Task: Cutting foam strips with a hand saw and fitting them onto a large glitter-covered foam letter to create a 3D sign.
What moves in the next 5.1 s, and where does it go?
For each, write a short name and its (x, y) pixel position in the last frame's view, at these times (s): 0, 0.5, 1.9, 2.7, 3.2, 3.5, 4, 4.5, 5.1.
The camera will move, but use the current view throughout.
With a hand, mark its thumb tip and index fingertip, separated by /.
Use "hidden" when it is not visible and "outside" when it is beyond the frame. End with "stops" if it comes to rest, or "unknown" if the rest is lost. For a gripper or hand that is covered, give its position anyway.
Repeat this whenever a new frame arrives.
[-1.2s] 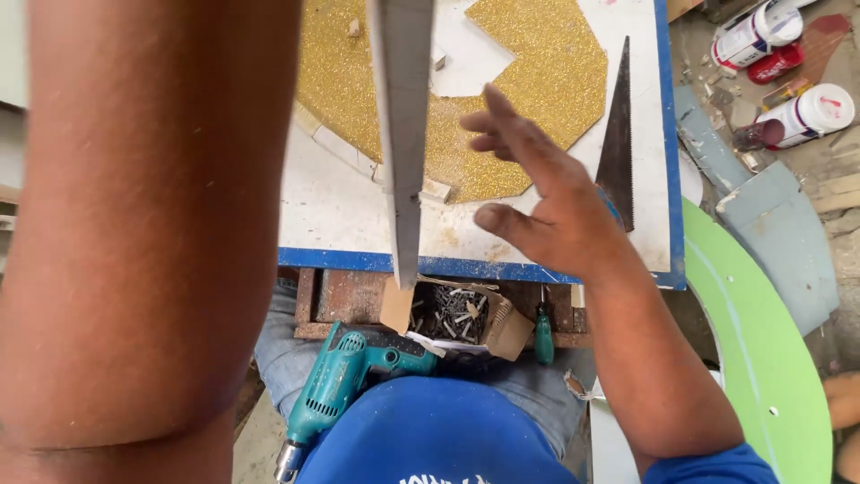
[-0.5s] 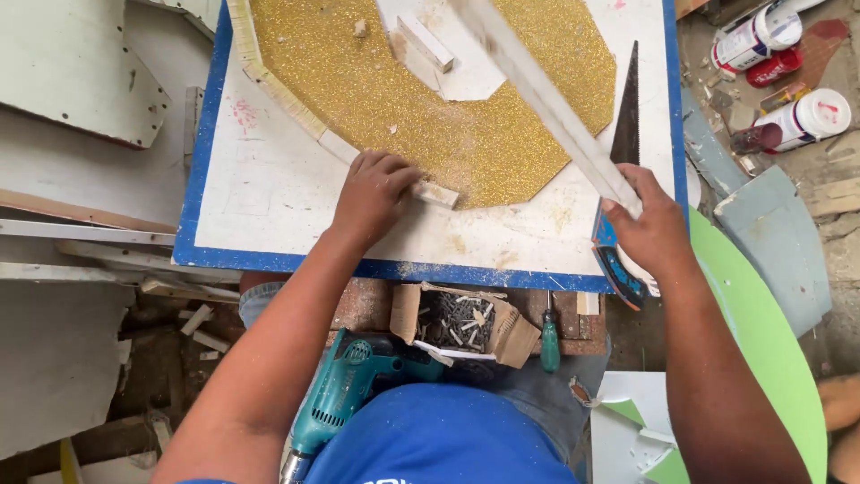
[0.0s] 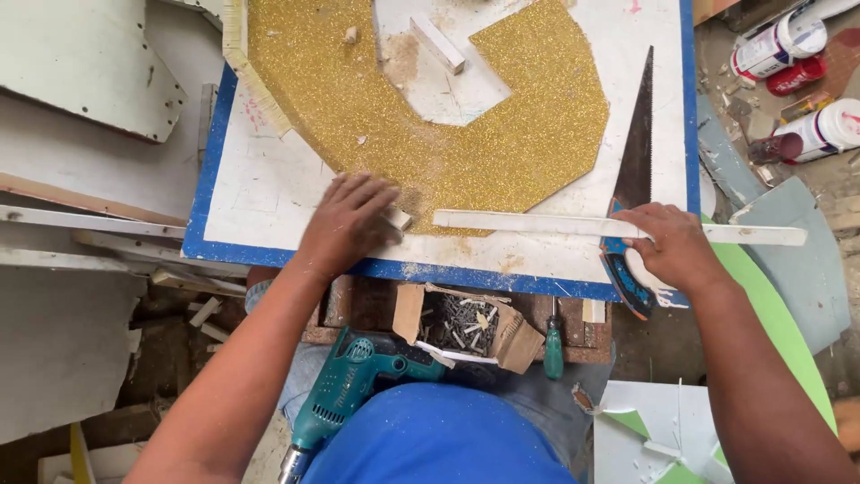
long white foam strip: (618, 227) (614, 232) (607, 280) (605, 234) (609, 212) (599, 205) (639, 192) (620, 230) (603, 273)
large gold glitter foam letter: (423, 151) (441, 154) stops
left hand: (391, 239)/(399, 194) (432, 235)/(434, 210) (425, 238)/(430, 212) (428, 243)/(430, 216) (432, 242)/(429, 215) (433, 245)/(430, 216) (421, 239)/(427, 215) (420, 223)/(420, 205) (399, 188)/(405, 178)
right hand: (633, 243)/(617, 218) (613, 248)/(608, 215) (565, 282)/(560, 257) (567, 239)/(560, 223) (570, 222)/(559, 204) (566, 216)/(555, 197) (615, 200)/(604, 177) (598, 236)/(593, 209) (577, 265)/(580, 237)

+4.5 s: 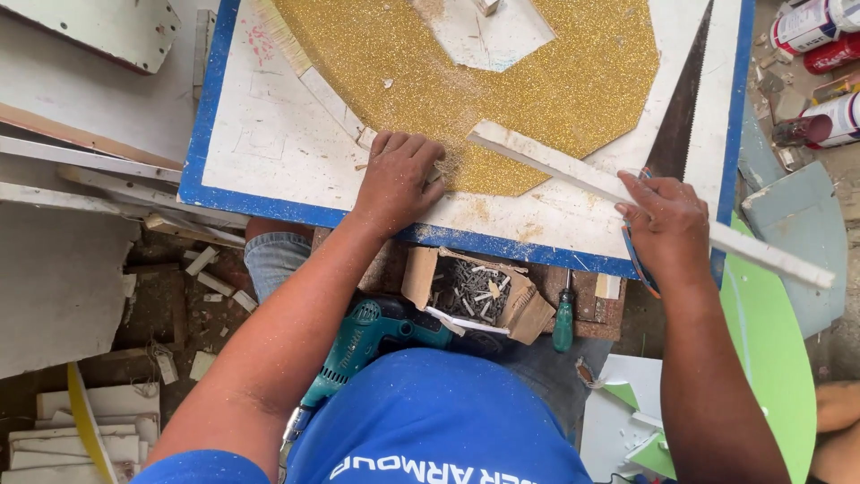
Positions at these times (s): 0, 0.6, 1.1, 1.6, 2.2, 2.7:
long white foam strip: (650, 203) (627, 248) (631, 255) stops
short white foam piece: hidden (415, 165) (418, 168) (419, 168) (395, 152) (395, 152)
left hand: (437, 181)/(439, 161) (418, 139)/(425, 129) (430, 187)/(436, 165) (430, 194)/(433, 152) (469, 237)/(451, 175) (476, 251)/(462, 199)
right hand: (625, 207)/(623, 178) (600, 237)/(607, 208) (592, 237)/(601, 208) stops

